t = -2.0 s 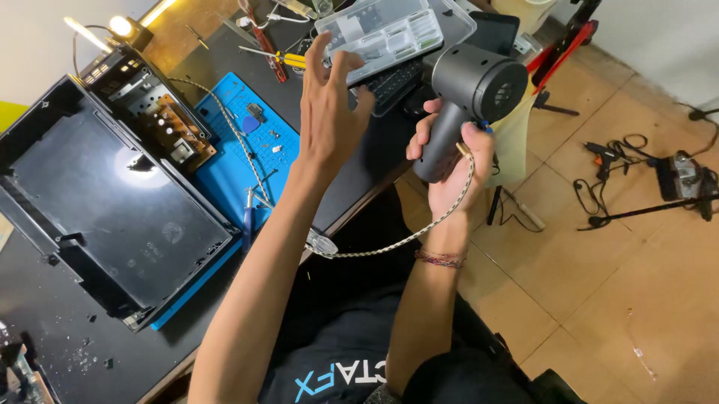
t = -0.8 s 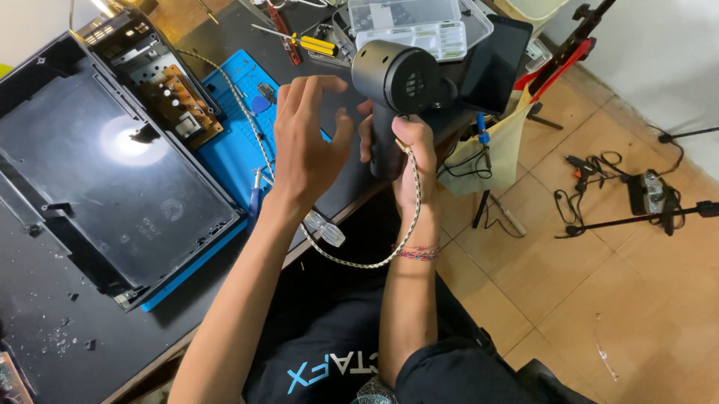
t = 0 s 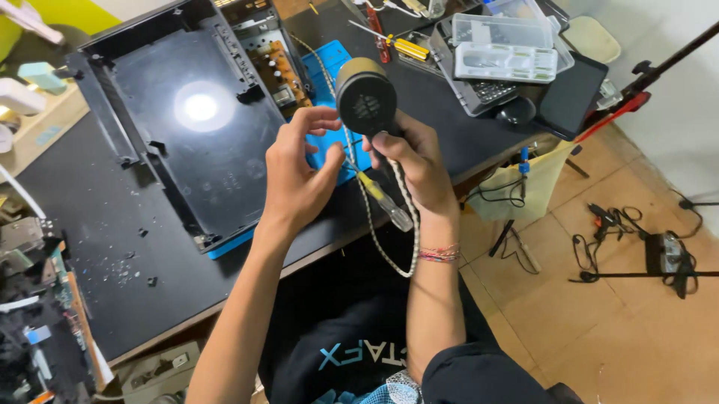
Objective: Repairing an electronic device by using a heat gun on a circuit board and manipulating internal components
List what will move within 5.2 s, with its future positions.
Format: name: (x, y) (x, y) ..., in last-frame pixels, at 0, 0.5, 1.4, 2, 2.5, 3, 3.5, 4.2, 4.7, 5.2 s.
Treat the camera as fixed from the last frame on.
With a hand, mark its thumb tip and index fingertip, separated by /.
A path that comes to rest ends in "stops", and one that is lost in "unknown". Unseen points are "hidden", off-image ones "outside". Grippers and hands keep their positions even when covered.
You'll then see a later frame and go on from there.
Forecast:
dark grey heat gun with braided cord: (368, 110) (327, 119) (267, 139) (254, 140) (251, 153) (214, 175) (256, 163) (170, 218) (184, 219) (170, 223)
black plastic console cover: (189, 126) (189, 126) (139, 133) (124, 139) (135, 138) (175, 133) (189, 125) (197, 122) (199, 117) (194, 116)
left hand: (338, 147)/(336, 115) (173, 164)/(114, 129) (86, 190)/outside (66, 199)/outside (62, 193)/outside (113, 184)/(39, 151) (140, 177)/(97, 155) stops
right hand: (374, 131)/(363, 139) (354, 136)/(304, 138) (286, 159)/(264, 169) (269, 155)/(252, 157) (274, 161)/(247, 189) (257, 187)/(239, 202) (294, 165)/(271, 192) (200, 231)/(201, 238) (208, 220)/(205, 257) (192, 226)/(192, 256)

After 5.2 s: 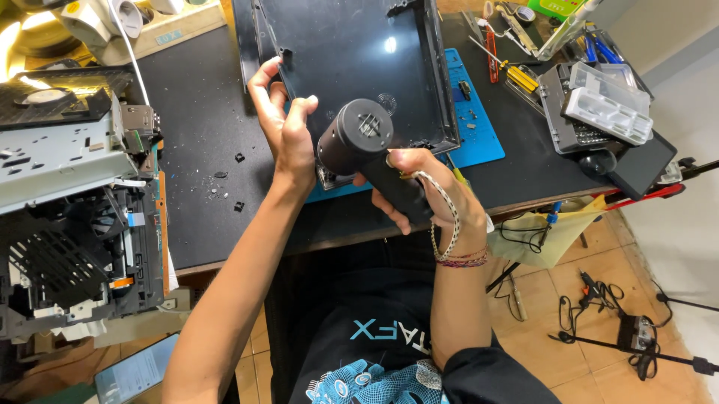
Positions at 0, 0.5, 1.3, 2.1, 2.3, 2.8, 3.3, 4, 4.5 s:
dark grey heat gun with braided cord: (362, 148) (408, 91) (540, 70) (531, 59) (517, 46) (500, 38) (489, 30) (487, 4) outside
black plastic console cover: (355, 67) (356, 77) (398, 85) (403, 83) (410, 88) (398, 86) (389, 83) stops
left hand: (309, 103)/(282, 66) (330, 112)/(301, 73) (350, 119)/(330, 75) (353, 121)/(334, 73) (357, 128)/(341, 78) (350, 121)/(333, 82) (343, 118)/(324, 79) stops
right hand: (395, 156)/(355, 186) (432, 117)/(372, 127) (530, 98)/(488, 69) (535, 91)/(479, 79) (527, 72)/(472, 64) (513, 67)/(462, 70) (501, 55)/(452, 65) (500, 29)/(454, 43) (486, 1)/(442, 20)

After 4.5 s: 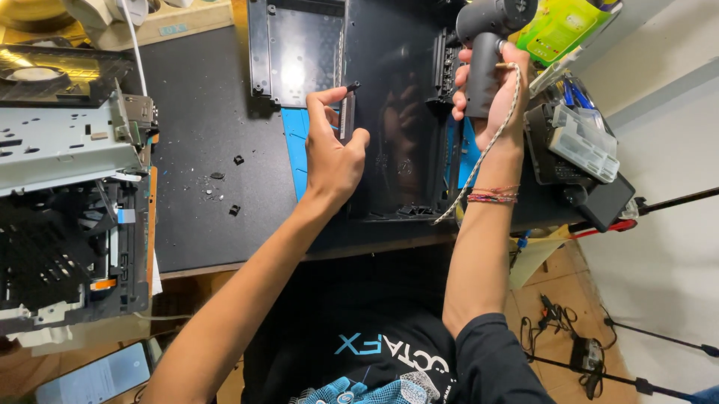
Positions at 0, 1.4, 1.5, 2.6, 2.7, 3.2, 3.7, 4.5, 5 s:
dark grey heat gun with braided cord: (491, 29) (478, 64) (477, 60) (433, 99) (429, 96) (402, 82) (413, 13) (443, 6) (462, 32)
black plastic console cover: (404, 103) (394, 103) (395, 104) (383, 104) (381, 103) (385, 105) (389, 104) (390, 101) (377, 92)
left hand: (357, 135)/(344, 97) (350, 137)/(335, 93) (349, 138)/(336, 96) (345, 134)/(328, 92) (343, 133)/(326, 92) (345, 132)/(329, 91) (356, 133)/(341, 94) (348, 128)/(330, 93) (333, 125)/(315, 85)
right hand: (504, 46)/(460, 55) (523, 80)/(447, 89) (524, 77)/(446, 84) (435, 178)/(420, 143) (435, 172)/(420, 135) (418, 141)/(409, 116) (407, 80)/(400, 64) (416, 63)/(447, 31) (461, 78)/(460, 70)

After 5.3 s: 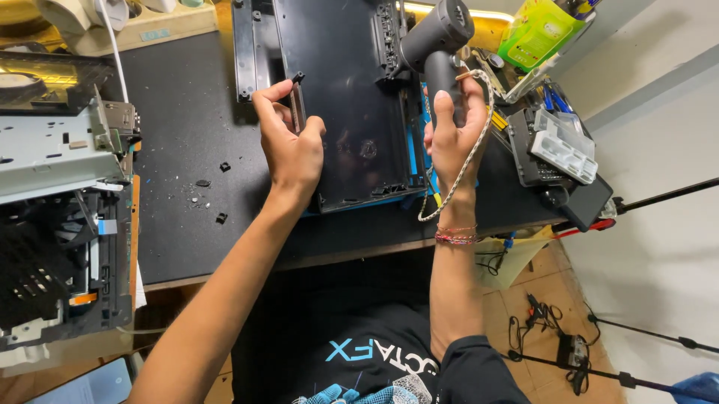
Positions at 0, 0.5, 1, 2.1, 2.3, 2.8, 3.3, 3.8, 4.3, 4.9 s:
dark grey heat gun with braided cord: (437, 47) (439, 45) (419, 92) (427, 90) (446, 98) (442, 102) (419, 106) (398, 109) (397, 125) (333, 133)
black plastic console cover: (346, 92) (350, 95) (341, 88) (343, 89) (336, 88) (328, 87) (310, 83) (280, 76) (201, 77) (107, 106)
left hand: (314, 123)/(291, 91) (319, 125)/(295, 92) (304, 125)/(278, 88) (314, 119)/(287, 87) (309, 116)/(282, 84) (298, 115)/(270, 83) (269, 125)/(238, 92) (214, 138)/(163, 99) (53, 151)/outside outside
right hand: (443, 93)/(446, 74) (445, 95)/(451, 68) (439, 129)/(444, 97) (450, 150)/(445, 105) (448, 145)/(456, 110) (446, 142)/(463, 132) (429, 149)/(445, 141) (397, 160)/(421, 123) (343, 174)/(355, 163) (272, 184)/(281, 167)

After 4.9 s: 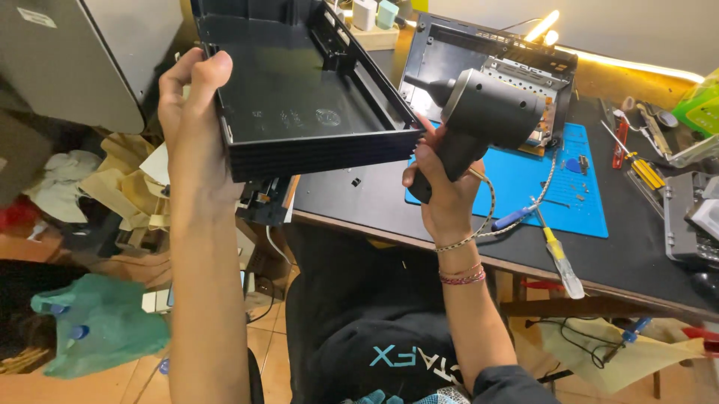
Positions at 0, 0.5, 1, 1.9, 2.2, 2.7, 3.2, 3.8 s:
dark grey heat gun with braided cord: (481, 119) (404, 108) (456, 107) (624, 118) (664, 136) (647, 136) (648, 138) (658, 143)
black plastic console cover: (301, 92) (239, 65) (269, 73) stops
orange and green circuit board: (537, 126) (537, 126) (537, 126) (537, 126) (537, 126) (575, 92) (561, 102) (581, 103)
left hand: (218, 62)/(202, 51) (211, 70)/(133, 65) (338, 121)/(339, 118) (470, 133)/(488, 112) (482, 122)/(500, 96) (483, 106)/(483, 99) (477, 112)/(475, 104) (481, 106)/(485, 94)
right hand: (419, 148)/(430, 137) (349, 146)/(354, 132) (413, 133)/(414, 124) (604, 149)/(634, 151) (640, 163)/(670, 173) (623, 161)/(656, 174) (625, 162)/(661, 165) (634, 169)/(670, 172)

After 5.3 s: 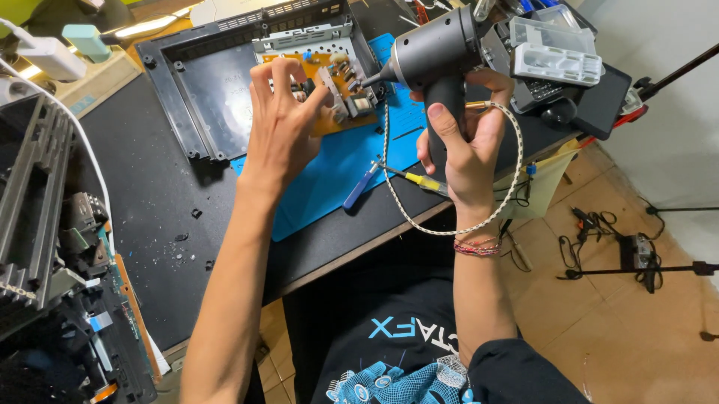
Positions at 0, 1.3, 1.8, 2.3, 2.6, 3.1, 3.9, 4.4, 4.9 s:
dark grey heat gun with braided cord: (437, 64) (418, 75) (402, 80) (357, 97) (327, 112) (296, 126) (279, 146) (282, 143) (307, 125)
orange and green circuit board: (328, 94) (292, 148) (291, 152) (289, 157) (289, 158) (285, 159) (284, 161) (284, 159) (270, 147)
left hand: (305, 109)/(318, 97) (271, 149)/(234, 148) (254, 150)/(235, 153) (226, 143)/(234, 159) (226, 141)/(234, 157) (227, 142)/(234, 158) (228, 142)/(233, 157) (230, 140)/(233, 156) (196, 142)/(208, 158)
right hand: (434, 105)/(465, 90) (411, 126)/(443, 106) (399, 129)/(430, 109) (363, 135)/(397, 121) (336, 153)/(364, 137) (307, 172)/(318, 165) (295, 185)/(314, 157) (300, 181)/(317, 150) (324, 167)/(346, 136)

